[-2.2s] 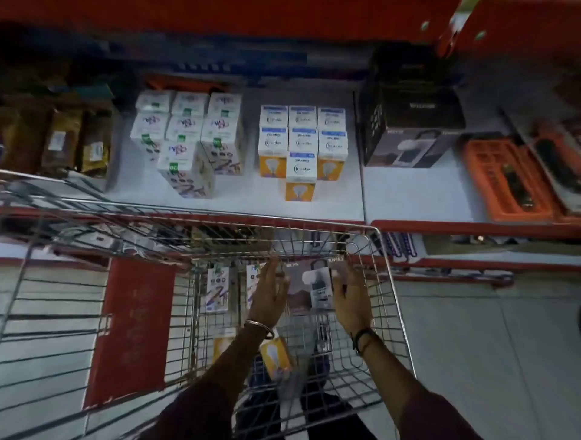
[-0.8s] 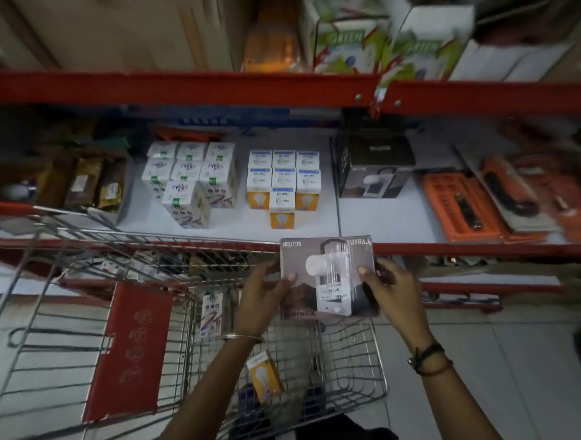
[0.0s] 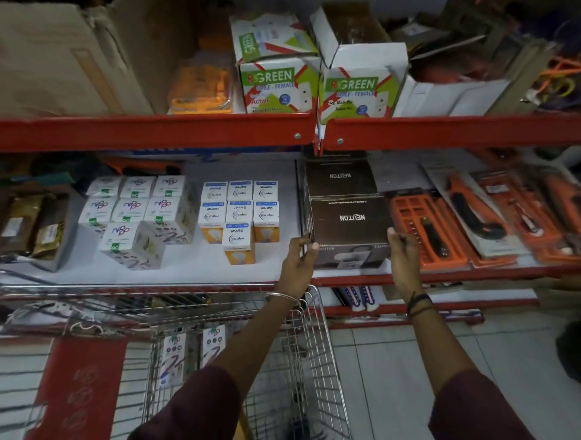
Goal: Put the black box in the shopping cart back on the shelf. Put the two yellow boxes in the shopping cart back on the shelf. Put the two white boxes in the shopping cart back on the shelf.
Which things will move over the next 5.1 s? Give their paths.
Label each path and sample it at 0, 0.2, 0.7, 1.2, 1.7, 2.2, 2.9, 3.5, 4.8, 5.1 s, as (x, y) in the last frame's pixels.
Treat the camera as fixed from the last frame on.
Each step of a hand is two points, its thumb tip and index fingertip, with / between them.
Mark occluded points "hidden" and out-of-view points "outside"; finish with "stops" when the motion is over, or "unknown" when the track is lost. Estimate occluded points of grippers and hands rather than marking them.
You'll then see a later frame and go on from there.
black Neuton box: (350, 231) (349, 236) (370, 237) stops
yellow bulb box: (160, 428) (160, 428) (160, 428) (177, 428) outside (161, 394) (177, 251) (200, 243) stops
yellow bulb box: (243, 426) (243, 426) (243, 426) (227, 432) (237, 435) (230, 387) (271, 248) (267, 243) stops
white Nippo box: (173, 358) (173, 358) (173, 358) (173, 358) (173, 358) (173, 358) (173, 358) (173, 358) (177, 350) (156, 346)
white Nippo box: (213, 346) (213, 346) (213, 346) (213, 346) (213, 346) (213, 346) (213, 346) (213, 346) (211, 344) (201, 342)
left hand: (316, 245)/(314, 244) (318, 249)/(314, 248) (239, 321)/(240, 303) (176, 429)/(173, 396) outside/(185, 405) (169, 403)/(177, 364) (172, 269)/(182, 242) (196, 263)/(206, 236) (185, 348)/(174, 330) (169, 346)/(154, 322)
right hand: (389, 231)/(387, 238) (386, 238)/(385, 243) (301, 320)/(303, 310) (224, 421)/(224, 388) (221, 430)/(232, 402) (221, 397)/(224, 363) (269, 263)/(268, 233) (273, 255)/(268, 236) (196, 351)/(218, 324) (186, 352)/(209, 323)

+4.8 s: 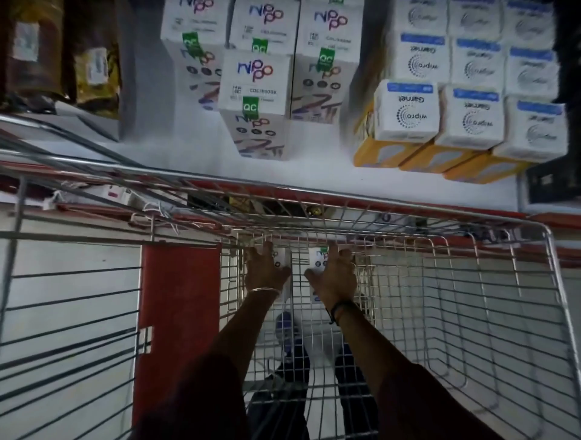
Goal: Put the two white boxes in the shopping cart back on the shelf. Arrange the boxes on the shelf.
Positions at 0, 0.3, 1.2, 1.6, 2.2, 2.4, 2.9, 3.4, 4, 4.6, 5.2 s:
black Neuton box: (556, 181) (556, 181) (556, 181) (556, 181) (556, 181) (556, 181) (556, 181) (556, 181) (556, 181) (556, 181) (555, 143)
yellow bulb box: (397, 125) (397, 125) (397, 125) (397, 125) (397, 125) (397, 125) (397, 125) (397, 125) (396, 126) (406, 123) (435, 125)
yellow bulb box: (517, 141) (517, 141) (517, 141) (517, 141) (517, 141) (517, 141) (517, 141) (517, 141) (507, 141) (515, 135) (531, 139)
white Nippo box: (278, 265) (276, 268) (101, 69) (166, 93) (180, 98) (186, 99) (197, 98) (193, 94) stops
white Nippo box: (320, 264) (335, 272) (380, 93) (330, 112) (330, 112) (330, 114) (321, 107) stops
left hand: (289, 265)/(270, 241) (293, 271)/(269, 237) (168, 113)/(48, 61) (206, 130)/(147, 100) (178, 98)/(160, 109) (181, 101)/(178, 111) (192, 96)/(191, 113) (361, 165)/(361, 158) (393, 117)/(364, 134) (408, 128)/(375, 145) outside
right hand: (304, 271)/(329, 242) (317, 282)/(347, 249) (320, 147)/(408, 96) (292, 147)/(351, 119) (330, 118)/(375, 140) (345, 103)/(354, 138) (331, 106)/(335, 127) (491, 179)/(461, 194) (535, 138)/(481, 159) (540, 134)/(481, 161) outside

